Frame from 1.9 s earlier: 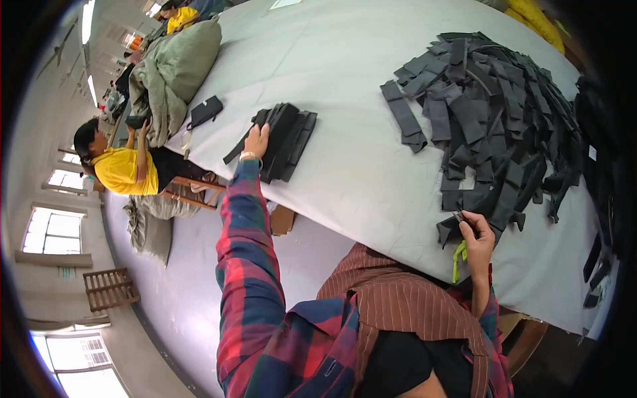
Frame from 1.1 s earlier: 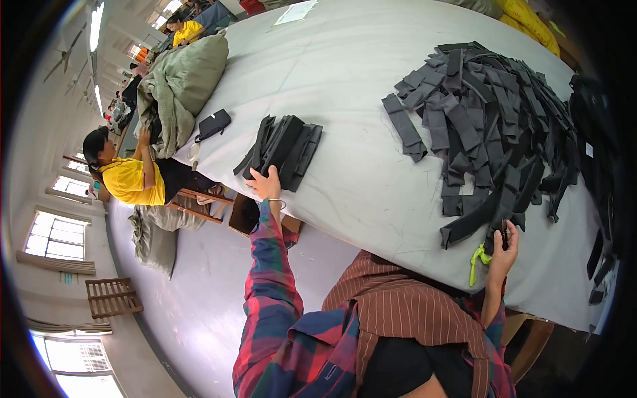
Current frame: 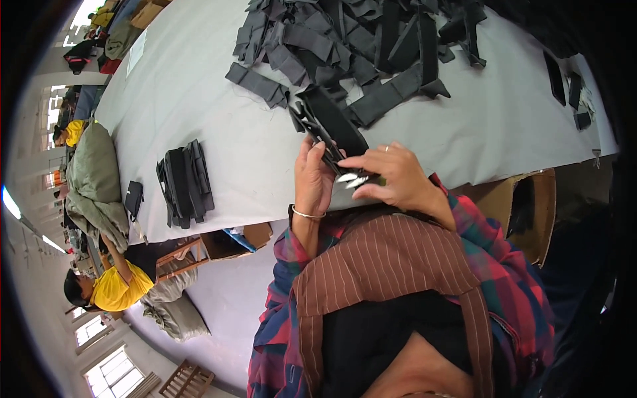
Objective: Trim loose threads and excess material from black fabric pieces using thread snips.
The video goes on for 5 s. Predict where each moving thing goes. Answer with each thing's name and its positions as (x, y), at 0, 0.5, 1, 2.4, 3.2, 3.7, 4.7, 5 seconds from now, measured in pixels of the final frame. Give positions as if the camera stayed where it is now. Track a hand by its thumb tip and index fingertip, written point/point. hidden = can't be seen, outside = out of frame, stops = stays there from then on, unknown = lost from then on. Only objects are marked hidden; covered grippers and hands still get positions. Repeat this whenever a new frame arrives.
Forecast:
thread snips with neon green cord: (362, 179) (337, 121) (346, 135) (305, 146) (316, 147) (319, 197) (306, 155) (308, 155)
black fabric strip: (317, 129) (309, 151) (298, 154) (285, 176) (297, 184) (293, 185) (304, 182) (310, 183)
black fabric strip: (338, 121) (295, 180) stops
left hand: (319, 142)/(322, 128) (301, 145)/(298, 132) (294, 151)/(281, 134) (271, 169)/(290, 162) (264, 172)/(301, 163) (260, 174)/(296, 167) (272, 168)/(301, 159) (278, 169)/(312, 165)
right hand: (359, 191)/(345, 163) (333, 119)/(326, 106) (342, 141)/(338, 129) (303, 150)/(302, 140) (310, 149)/(313, 142) (317, 202)/(313, 195) (306, 161)/(304, 149) (309, 162)/(306, 150)

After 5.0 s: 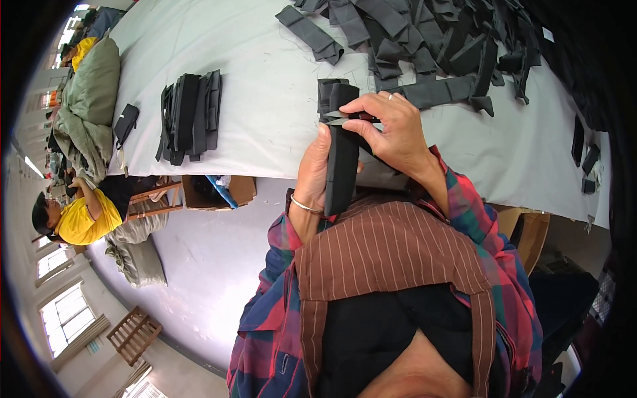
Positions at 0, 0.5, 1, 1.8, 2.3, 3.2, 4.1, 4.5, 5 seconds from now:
thread snips with neon green cord: (353, 117) (370, 113) (372, 106) (367, 117) (362, 123) (354, 155) (375, 138) (363, 141) (381, 97)
black fabric strip: (341, 147) (340, 159) (309, 102) (315, 101) (330, 118) (327, 120) (322, 125) (329, 118) (344, 129)
left hand: (314, 122)/(348, 130) (330, 129)/(350, 148) (326, 134)/(315, 101) (326, 129)/(302, 108) (325, 132)/(320, 120) (336, 140)/(331, 129) (329, 139)/(320, 130) (353, 154)/(338, 128) (346, 164)/(337, 142)
right hand: (351, 125)/(352, 112) (362, 123)/(365, 108) (357, 112)/(363, 125) (351, 127)/(353, 137) (347, 130)/(350, 140) (353, 159)/(352, 147) (366, 156)/(364, 131) (360, 139)/(360, 131) (363, 105)/(366, 107)

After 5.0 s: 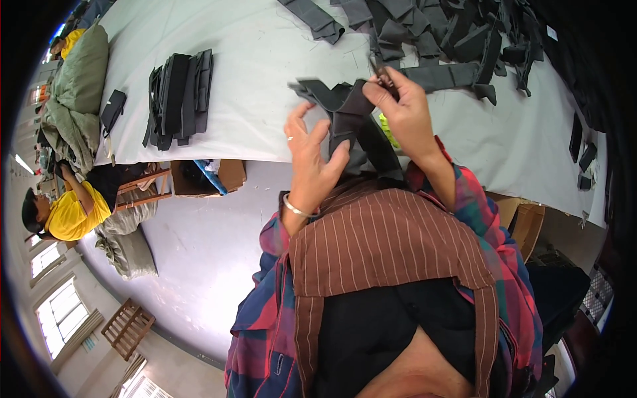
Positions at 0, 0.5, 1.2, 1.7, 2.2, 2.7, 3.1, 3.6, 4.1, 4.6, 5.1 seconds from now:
thread snips with neon green cord: (384, 78) (389, 67) (366, 119) (369, 124) (355, 117) (346, 125) (353, 115) (347, 96) (370, 92) (373, 105) (363, 115)
black fabric strip: (343, 109) (345, 120) (335, 131) (336, 132) (335, 120) (333, 113) (310, 86) (354, 86) (318, 87) (314, 97) (313, 99)
left hand: (344, 146)/(335, 124) (340, 143)/(336, 123) (333, 136)/(331, 127) (333, 137)/(331, 126) (342, 139)/(322, 139) (333, 136)/(319, 128) (328, 138)/(319, 131) (331, 129)/(330, 123) (312, 124)/(306, 117) (311, 121)/(307, 120) (312, 130)/(309, 126)
right hand: (365, 85)/(368, 87) (369, 74)/(366, 82) (367, 125)/(361, 110) (371, 129)/(367, 117) (354, 124)/(357, 109) (345, 130)/(338, 112) (341, 125)/(339, 120) (342, 97)/(355, 95) (364, 95)/(362, 82) (369, 109)/(364, 96) (353, 120)/(354, 107)

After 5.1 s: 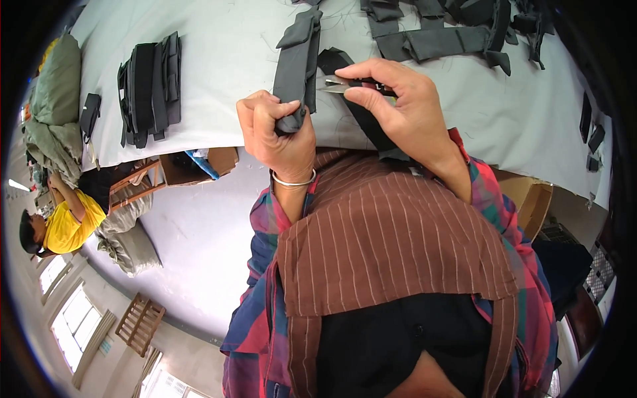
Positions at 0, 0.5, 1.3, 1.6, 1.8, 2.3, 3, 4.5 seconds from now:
thread snips with neon green cord: (360, 86) (350, 87) (358, 90) (355, 95) (357, 102) (357, 99) (353, 106) (358, 118)
black fabric strip: (297, 70) (305, 73) (309, 79) (323, 85) (328, 94) (325, 95) (324, 98) (333, 93)
left hand: (299, 107)/(293, 103) (306, 112)/(297, 112) (316, 123)/(310, 122) (319, 127)/(311, 131) (324, 130)/(312, 138) (322, 129)/(311, 137) (324, 132)/(311, 139) (335, 138)/(330, 142)
right hand: (349, 92)/(349, 77) (343, 94)/(347, 81) (355, 94)/(355, 83) (355, 99)/(349, 89) (360, 109)/(346, 99) (364, 104)/(354, 92) (352, 111)/(341, 105) (354, 121)/(360, 112)

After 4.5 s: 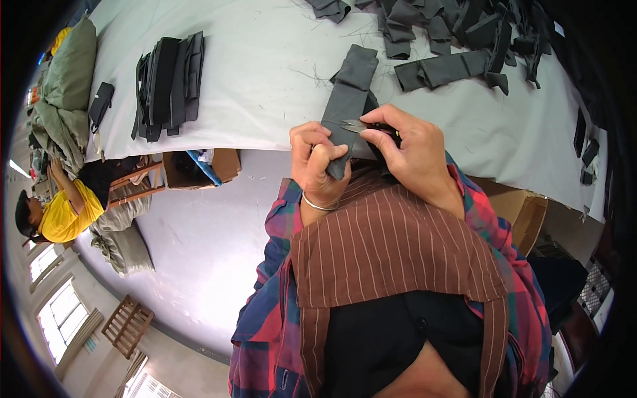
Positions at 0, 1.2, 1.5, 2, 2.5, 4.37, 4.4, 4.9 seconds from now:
thread snips with neon green cord: (370, 127) (372, 115) (356, 125) (362, 124) (368, 95) (364, 153) (365, 153) (374, 171)
black fabric strip: (348, 104) (348, 104) (351, 104) (352, 104) (350, 105) (319, 127) (320, 126) (339, 128)
left hand: (347, 146)/(344, 148) (343, 148)/(344, 147) (345, 148)/(345, 147) (347, 145)/(344, 146) (345, 146)/(342, 146) (319, 161)/(316, 155) (319, 159)/(319, 153) (347, 160)/(358, 151)
right hand: (367, 131)/(373, 123) (376, 123)/(366, 104) (356, 128)/(356, 122) (362, 130)/(354, 117) (373, 106)/(358, 86) (361, 162)/(358, 147) (363, 160)/(361, 147) (378, 173)/(367, 161)

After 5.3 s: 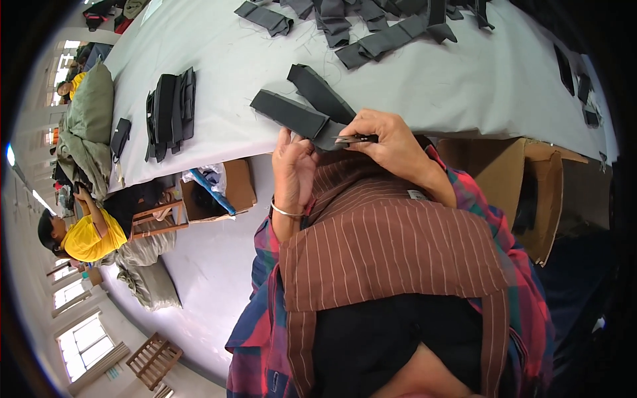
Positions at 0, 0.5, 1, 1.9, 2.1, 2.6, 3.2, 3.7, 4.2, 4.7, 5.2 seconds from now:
thread snips with neon green cord: (358, 138) (349, 121) (344, 109) (356, 134) (354, 137) (352, 137) (336, 82) (327, 105) (317, 101) (315, 104) (344, 102)
black fabric strip: (301, 119) (310, 104) (306, 112) (302, 118) (300, 118) (302, 120) (306, 129) (307, 149) (313, 147) (319, 149) (305, 145)
left hand: (306, 140)/(298, 115) (324, 135)/(322, 119) (312, 133)/(317, 124) (297, 135)/(306, 127) (295, 137)/(305, 128) (297, 140)/(308, 129) (235, 119)/(251, 93) (286, 124)/(300, 106) (296, 122)/(310, 109) (311, 125)/(324, 110) (337, 153)/(329, 109)
right hand: (351, 144)/(343, 135) (337, 129)/(333, 122) (336, 123)/(334, 108) (354, 142)/(352, 129) (352, 147)/(348, 133) (344, 147)/(342, 136) (309, 94)/(312, 90) (326, 111)/(319, 98) (315, 106)/(313, 98) (313, 109)/(309, 104) (331, 102)/(313, 111)

